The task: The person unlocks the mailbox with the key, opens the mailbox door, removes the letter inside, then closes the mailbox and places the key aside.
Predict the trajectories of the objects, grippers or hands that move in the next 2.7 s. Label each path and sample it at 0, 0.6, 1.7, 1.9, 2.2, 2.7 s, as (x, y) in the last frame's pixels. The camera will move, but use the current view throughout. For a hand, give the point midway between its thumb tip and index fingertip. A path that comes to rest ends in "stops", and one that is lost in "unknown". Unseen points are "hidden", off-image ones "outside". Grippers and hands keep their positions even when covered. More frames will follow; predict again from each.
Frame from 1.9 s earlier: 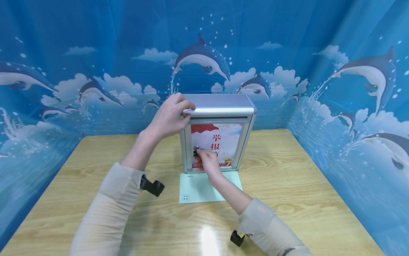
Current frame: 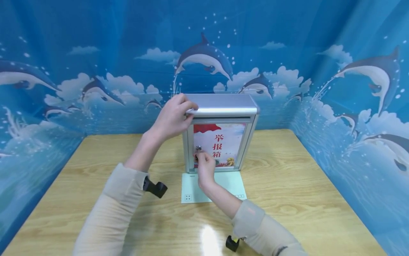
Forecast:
small black-headed key: (198, 153) (201, 162) (251, 175) (251, 178) (249, 181) (248, 184)
right hand: (199, 160) (200, 162) (252, 178) (252, 180) (252, 184) (253, 187)

